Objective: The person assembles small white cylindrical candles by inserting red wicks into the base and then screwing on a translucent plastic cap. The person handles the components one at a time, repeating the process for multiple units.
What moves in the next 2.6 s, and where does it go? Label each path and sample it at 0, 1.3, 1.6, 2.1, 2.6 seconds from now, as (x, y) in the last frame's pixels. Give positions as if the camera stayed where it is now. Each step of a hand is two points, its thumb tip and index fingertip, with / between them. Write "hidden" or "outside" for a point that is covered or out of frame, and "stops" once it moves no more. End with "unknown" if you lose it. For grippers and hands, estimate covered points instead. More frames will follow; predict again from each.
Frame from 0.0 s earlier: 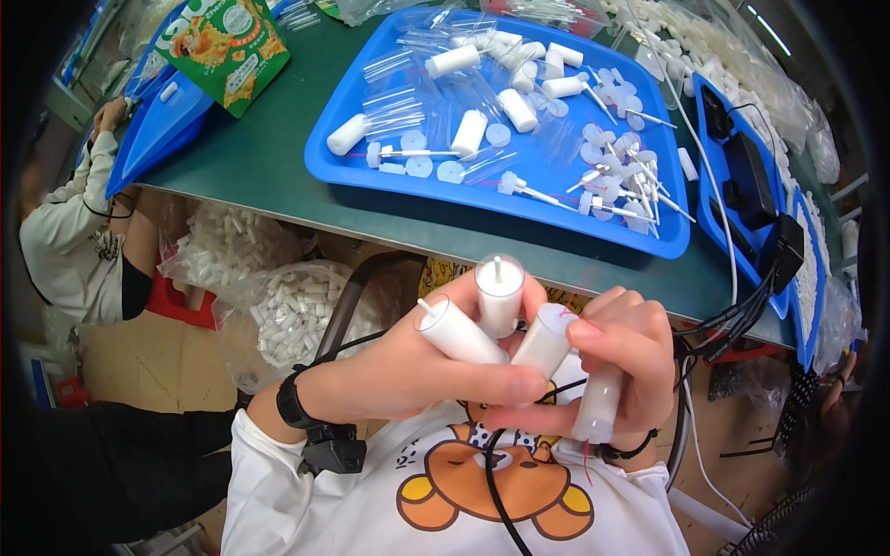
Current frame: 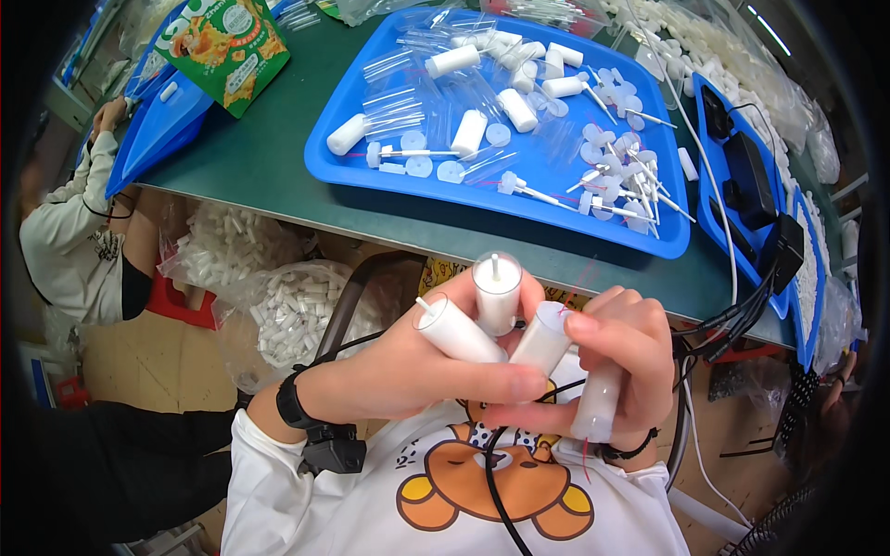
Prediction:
bunch of uncapped white candles: (476, 316) (481, 306) (472, 315) (457, 298) (498, 324)
capped white candle with red wires: (541, 343) (545, 326) (585, 349) (600, 335) (609, 359)
capped white candle with red wires: (599, 402) (603, 379) (641, 384) (646, 372) (668, 377)
left hand: (537, 387)/(537, 316) (541, 347)/(535, 304) (526, 304)/(542, 302) (488, 262)/(528, 276) (541, 309)/(555, 313)
right hand: (501, 405)/(566, 314) (511, 383)/(553, 274) (532, 397)/(592, 290) (542, 414)/(628, 289) (597, 465)/(630, 279)

